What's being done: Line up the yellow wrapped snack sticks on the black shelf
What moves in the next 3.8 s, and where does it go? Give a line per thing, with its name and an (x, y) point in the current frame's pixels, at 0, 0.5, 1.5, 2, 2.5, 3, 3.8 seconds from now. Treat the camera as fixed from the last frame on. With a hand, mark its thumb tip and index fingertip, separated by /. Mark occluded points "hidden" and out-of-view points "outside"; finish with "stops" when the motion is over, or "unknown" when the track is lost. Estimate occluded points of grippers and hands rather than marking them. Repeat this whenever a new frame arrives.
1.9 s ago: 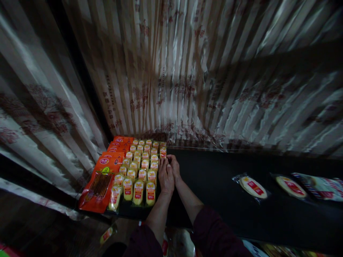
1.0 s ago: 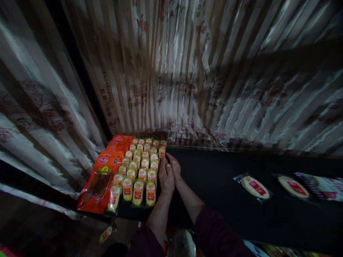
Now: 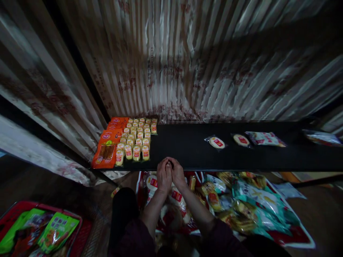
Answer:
yellow wrapped snack with red label: hidden (182, 183) (183, 184) (176, 182) (171, 190) (168, 181) (166, 171)
left hand: (167, 165)/(169, 160) (178, 196)/(178, 187) (174, 198)/(177, 186) (177, 186)/(175, 181) (170, 192)/(168, 183) (168, 184)/(165, 179) (165, 176)/(164, 172)

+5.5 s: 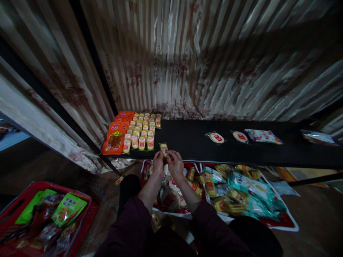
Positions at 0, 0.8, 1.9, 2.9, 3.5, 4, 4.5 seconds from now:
yellow wrapped snack with red label: (163, 149) (165, 144) (163, 130) (159, 124) stops
left hand: (164, 152)/(163, 151) (165, 152)/(164, 145) (163, 138)/(164, 134) (162, 131)/(162, 128) (162, 131)/(161, 128) (163, 134)/(164, 131) (172, 152)/(174, 147)
right hand: (169, 156)/(166, 152) (167, 149)/(167, 146) (166, 135)/(165, 134) (163, 129)/(162, 129) (162, 131)/(161, 129) (165, 133)/(163, 130) (174, 151)/(169, 147)

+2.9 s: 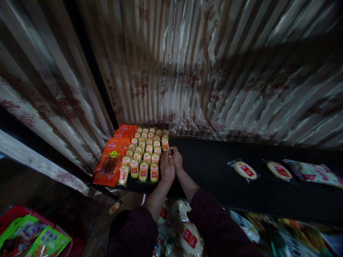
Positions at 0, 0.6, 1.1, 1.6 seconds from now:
left hand: (169, 156)/(170, 150) (169, 156)/(168, 151) (171, 160)/(172, 156) (184, 194)/(187, 186)
right hand: (170, 152)/(169, 151) (169, 153)/(168, 151) (172, 157)/(170, 153) (185, 189)/(179, 181)

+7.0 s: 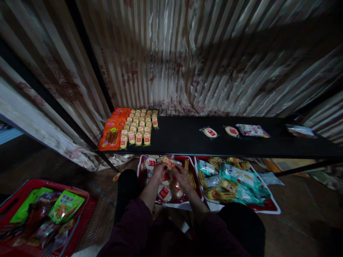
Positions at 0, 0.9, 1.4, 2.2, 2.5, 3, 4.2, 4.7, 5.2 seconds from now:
yellow wrapped snack with red label: (167, 162) (167, 161) (167, 158) (165, 157) (164, 157) (164, 157) (164, 142) (162, 138) (161, 132)
left hand: (168, 163)/(165, 163) (167, 162)/(163, 161) (166, 161)/(163, 159) (167, 160)/(165, 160) (166, 160)/(163, 160) (164, 158)/(163, 157) (162, 149)/(162, 144) (161, 147)/(162, 142) (162, 141)/(162, 135)
right hand: (174, 168)/(172, 166) (172, 166)/(171, 163) (172, 164)/(171, 161) (171, 166)/(169, 159) (169, 167)/(167, 160) (170, 163)/(168, 158) (166, 147)/(165, 145) (164, 143)/(164, 142) (162, 137)/(163, 135)

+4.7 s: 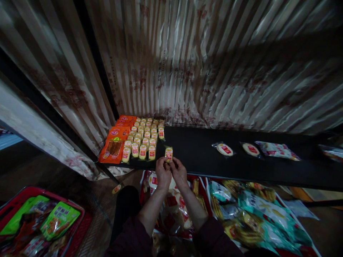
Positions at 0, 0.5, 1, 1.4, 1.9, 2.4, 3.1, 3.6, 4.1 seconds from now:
yellow wrapped snack with red label: (169, 154) (167, 145) (164, 139) (163, 136) stops
left hand: (167, 165)/(169, 159) (169, 157)/(168, 150) (168, 147)/(168, 143) (167, 144)/(166, 141) (165, 145)/(164, 141) (166, 145)/(164, 141) (184, 187)/(187, 183) (185, 188)/(186, 188) (179, 184)/(178, 180)
right hand: (171, 161)/(170, 157) (169, 153)/(169, 150) (167, 146)/(168, 143) (165, 144)/(165, 141) (165, 143)/(165, 138) (166, 144)/(166, 139) (189, 186)/(186, 179) (190, 186)/(188, 188) (184, 190)/(185, 185)

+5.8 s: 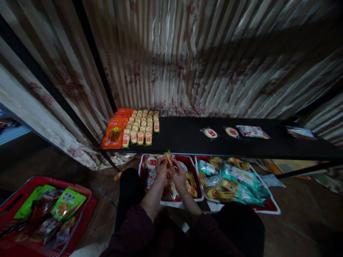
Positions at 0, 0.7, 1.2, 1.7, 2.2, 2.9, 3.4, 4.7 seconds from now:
yellow wrapped snack with red label: (169, 158) (166, 158) (165, 160) (164, 161) (164, 160) (167, 158) (168, 157) (164, 140)
right hand: (171, 165)/(170, 159) (171, 165)/(170, 159) (171, 165)/(169, 159) (170, 165)/(166, 161) (167, 163)/(167, 160) (170, 164)/(169, 160) (168, 164)/(170, 159) (167, 145)/(167, 139)

